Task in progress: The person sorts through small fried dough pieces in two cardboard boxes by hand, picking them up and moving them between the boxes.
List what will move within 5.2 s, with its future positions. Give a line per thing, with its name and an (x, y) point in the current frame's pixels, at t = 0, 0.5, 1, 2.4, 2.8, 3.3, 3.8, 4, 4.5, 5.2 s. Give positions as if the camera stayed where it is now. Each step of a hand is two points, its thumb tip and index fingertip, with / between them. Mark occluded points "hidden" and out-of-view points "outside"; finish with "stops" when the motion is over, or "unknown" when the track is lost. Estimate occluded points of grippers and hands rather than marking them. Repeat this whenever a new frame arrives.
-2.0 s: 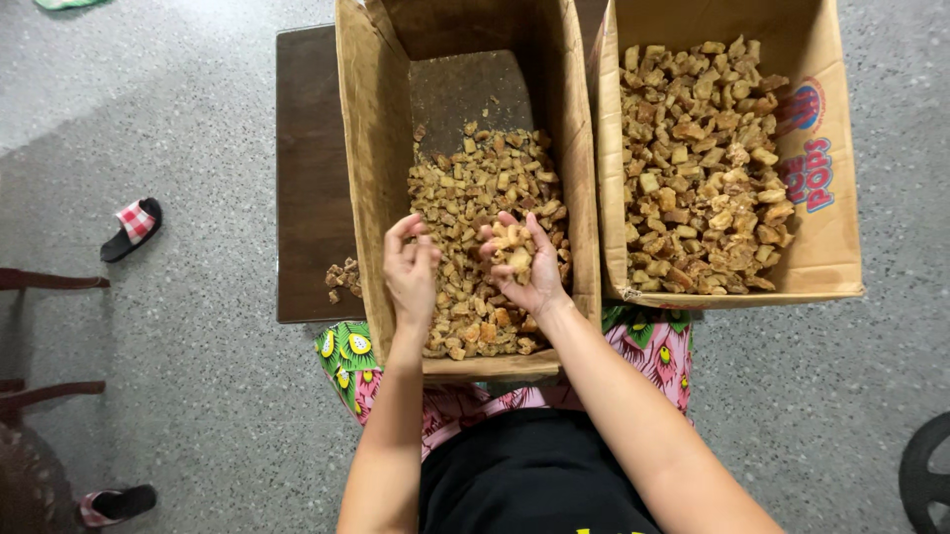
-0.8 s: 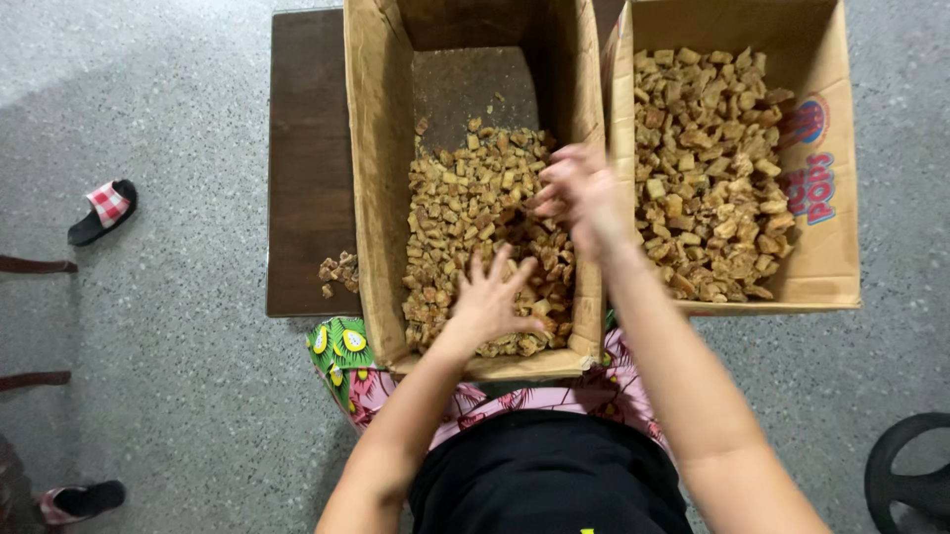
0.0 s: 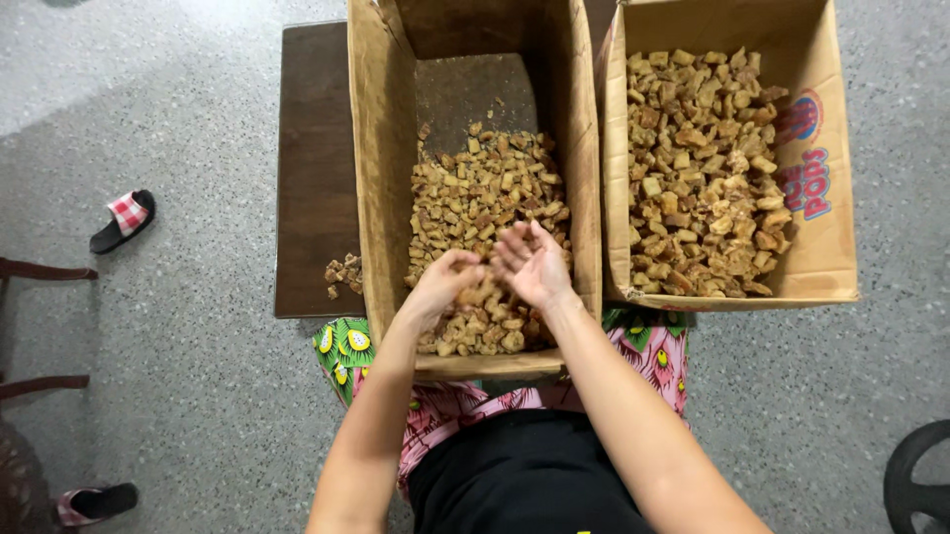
handful of fried dough pieces: (475, 282) (500, 249) (499, 249) (501, 263) (490, 265) (500, 262) (514, 256) stops
left hand: (482, 270)/(480, 262) (482, 231)/(489, 218) (485, 248)/(483, 233) (487, 246)/(488, 243) (473, 245)/(473, 241) (465, 243)/(475, 234) (470, 270)/(465, 251) (522, 337)/(505, 291) (459, 304)/(451, 290) (489, 238)/(504, 209)
right hand: (535, 222)/(521, 228) (527, 228)/(488, 224) (522, 227)/(490, 218) (514, 228)/(483, 230) (488, 241)/(479, 243) (506, 237)/(488, 233) (543, 217)/(499, 213) (539, 225)/(507, 218) (534, 222)/(498, 213) (532, 220)/(493, 221)

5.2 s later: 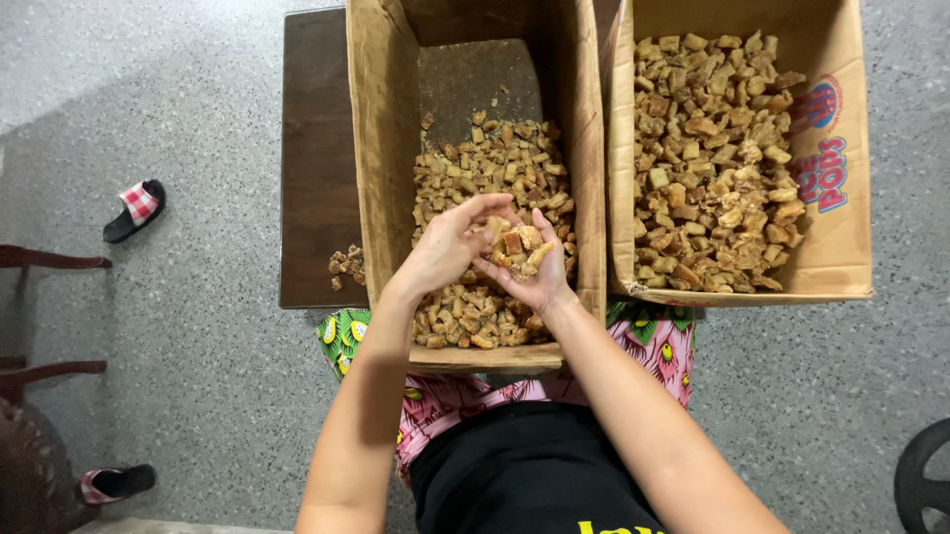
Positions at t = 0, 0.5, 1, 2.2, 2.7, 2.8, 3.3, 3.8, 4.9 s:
left hand: (492, 228)/(507, 199) (482, 243)/(485, 223) (462, 278)/(440, 255) (479, 333)/(481, 300) (491, 249)/(510, 230) (489, 248)/(502, 210) (457, 248)/(456, 199) (463, 232)/(474, 228) (489, 262)/(488, 222)
right hand: (537, 209)/(497, 210) (535, 210)/(491, 211) (529, 211)/(504, 212) (511, 213)/(507, 207) (529, 215)/(488, 214) (531, 216)/(489, 217) (524, 220)/(487, 218) (487, 244)/(467, 231) (536, 215)/(482, 218)

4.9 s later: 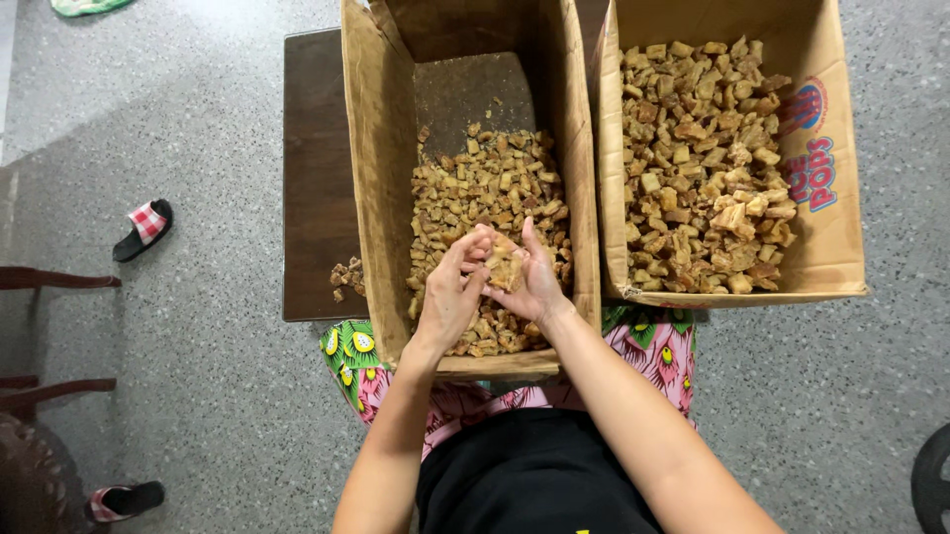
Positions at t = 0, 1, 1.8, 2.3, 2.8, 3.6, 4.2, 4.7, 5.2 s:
handful of fried dough pieces: (503, 267) (502, 251) (505, 256) (495, 268) (496, 267) (527, 247) (504, 261) stops
left hand: (487, 269)/(485, 228) (443, 259)/(471, 264) (492, 293)/(508, 259) (487, 257)/(486, 240) (471, 256)/(479, 241) (508, 351)/(497, 308) (480, 299)/(522, 254) (478, 236)/(487, 212) (477, 249)/(473, 224)
right hand: (534, 221)/(481, 226) (526, 226)/(488, 220) (523, 232)/(489, 228) (504, 233)/(480, 232) (511, 227)/(473, 237) (553, 216)/(530, 224) (533, 218)/(487, 223) stops

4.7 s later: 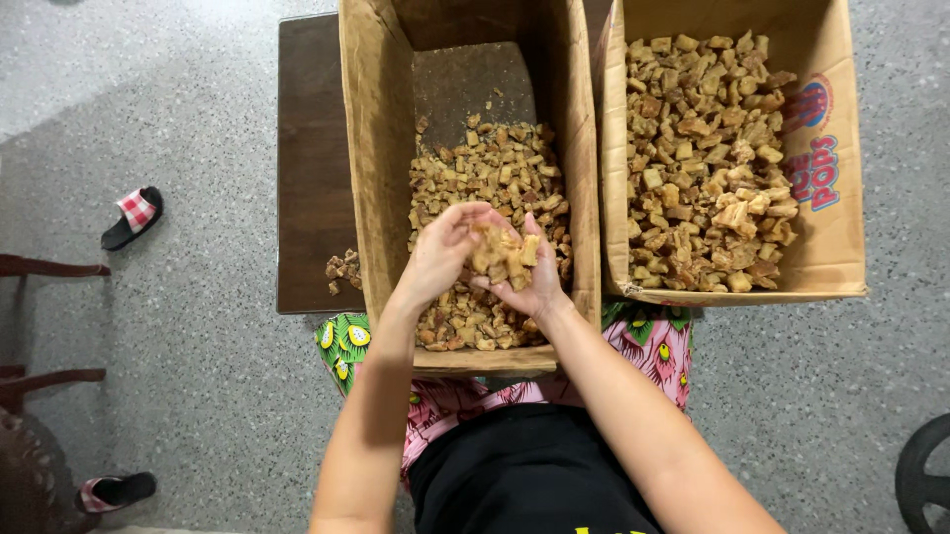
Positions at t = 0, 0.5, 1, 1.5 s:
left hand: (477, 231)/(487, 207) (476, 244)/(473, 219) (460, 236)/(466, 233) (477, 242)/(474, 231)
right hand: (531, 214)/(484, 212) (531, 214)/(489, 212) (508, 224)/(487, 231) (502, 227)/(480, 233)

